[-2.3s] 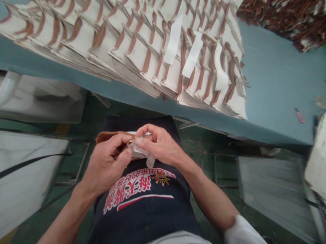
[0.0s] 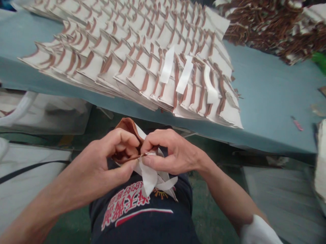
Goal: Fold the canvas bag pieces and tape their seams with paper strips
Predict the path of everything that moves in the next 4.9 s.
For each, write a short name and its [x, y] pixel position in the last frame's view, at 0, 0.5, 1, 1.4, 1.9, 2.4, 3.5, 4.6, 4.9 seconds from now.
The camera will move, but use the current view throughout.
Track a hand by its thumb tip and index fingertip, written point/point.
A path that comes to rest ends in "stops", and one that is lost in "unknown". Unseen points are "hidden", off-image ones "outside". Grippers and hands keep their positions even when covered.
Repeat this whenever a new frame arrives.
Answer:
white canvas bag piece with brown lining: [137, 150] [138, 157] [138, 157] [139, 158] [139, 157] [139, 154] [137, 155] [141, 159] [140, 159]
left hand: [135, 159]/[137, 156] [140, 160]/[139, 166] [135, 160]/[132, 172] [135, 159]/[133, 166] [140, 164]/[137, 171] [138, 161]/[140, 169] [139, 158]/[140, 164] stops
right hand: [141, 161]/[149, 162] [142, 165]/[148, 163] [138, 170]/[146, 166] [142, 164]/[147, 163] [146, 163]/[148, 165] [148, 164]/[146, 164] [144, 156]/[147, 160] [146, 163]/[149, 163] [146, 163]/[148, 163]

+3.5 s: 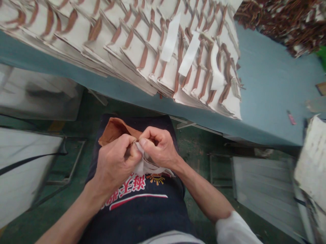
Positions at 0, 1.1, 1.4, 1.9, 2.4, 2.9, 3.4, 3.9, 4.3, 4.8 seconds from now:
white canvas bag piece with brown lining: [131, 141] [136, 145] [135, 145] [134, 147] [132, 146] [129, 149] [131, 151] [135, 147] [138, 141] [121, 132]
white paper strip: [140, 161] [143, 166] [142, 167] [140, 170] [141, 174] [139, 180] [136, 177] [138, 173] [132, 151] [123, 126]
left hand: [134, 144]/[135, 151] [132, 149]/[135, 153] [129, 147]/[137, 151] [125, 157]/[135, 160] [135, 154]/[131, 169] [131, 162]/[127, 174] [132, 160]/[128, 169] [135, 158]/[125, 173] [140, 133]/[121, 144] [107, 105]/[89, 128]
right hand: [139, 142]/[143, 147] [142, 149]/[144, 149] [141, 149]/[144, 149] [137, 158]/[140, 155] [146, 157]/[143, 159] [124, 168]/[152, 165] [136, 158]/[140, 163] [141, 156]/[141, 161] [133, 123]/[140, 133] [136, 135]/[141, 138]

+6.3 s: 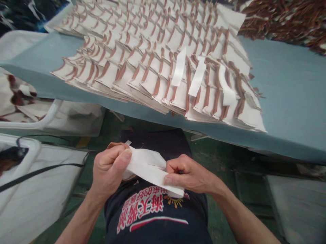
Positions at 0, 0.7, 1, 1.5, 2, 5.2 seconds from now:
white canvas bag piece with brown lining: [140, 159] [148, 155] [144, 158] [143, 159] [142, 155] hidden
white paper strip: [152, 173] [166, 173] [164, 164] [158, 161] [160, 168] hidden
right hand: [157, 182]/[178, 181] [179, 174]/[202, 182] [170, 163]/[189, 169] [170, 163]/[181, 172] [152, 161]/[153, 148] [118, 133]/[130, 139]

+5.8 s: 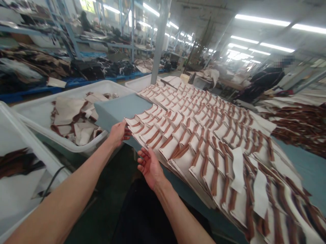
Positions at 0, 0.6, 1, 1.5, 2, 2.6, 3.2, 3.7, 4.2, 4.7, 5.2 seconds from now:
white canvas bag piece with brown lining: [131, 125] [131, 123] [119, 153] outside outside outside outside outside outside outside outside
left hand: [132, 122]/[131, 123] [134, 120]/[133, 121] [126, 164]/[123, 174] outside outside outside outside outside outside outside outside
right hand: [147, 144]/[141, 149] [160, 135]/[157, 133] [154, 149]/[145, 148] outside outside outside outside outside outside outside outside

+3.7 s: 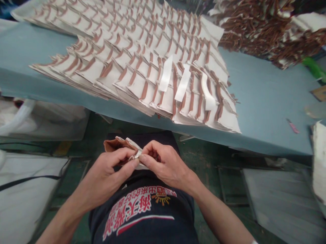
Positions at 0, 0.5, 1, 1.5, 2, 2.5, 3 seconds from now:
white canvas bag piece with brown lining: [131, 153] [125, 155] [123, 158] [128, 163] [137, 179] [135, 181] [134, 181]
left hand: [138, 158]/[137, 170] [127, 155]/[129, 170] [125, 158]/[127, 171] [126, 160]/[131, 170] [126, 174]/[125, 189] [128, 172]/[123, 187] [128, 171]/[123, 189]
right hand: [138, 156]/[143, 161] [133, 161]/[134, 164] [131, 163]/[133, 166] [143, 173]/[136, 175] [129, 175]/[122, 175] [128, 174]/[122, 172] [131, 163]/[132, 167]

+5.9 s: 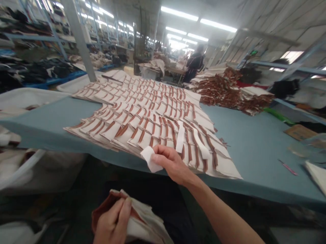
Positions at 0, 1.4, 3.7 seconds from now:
white canvas bag piece with brown lining: [133, 218] [138, 226] [128, 227]
white paper strip: [151, 159] [170, 232] [145, 241]
left hand: [127, 197]/[129, 219] [138, 210]/[139, 236] [140, 232]/outside
right hand: [146, 155]/[151, 163] [166, 230]/outside [139, 233]/outside

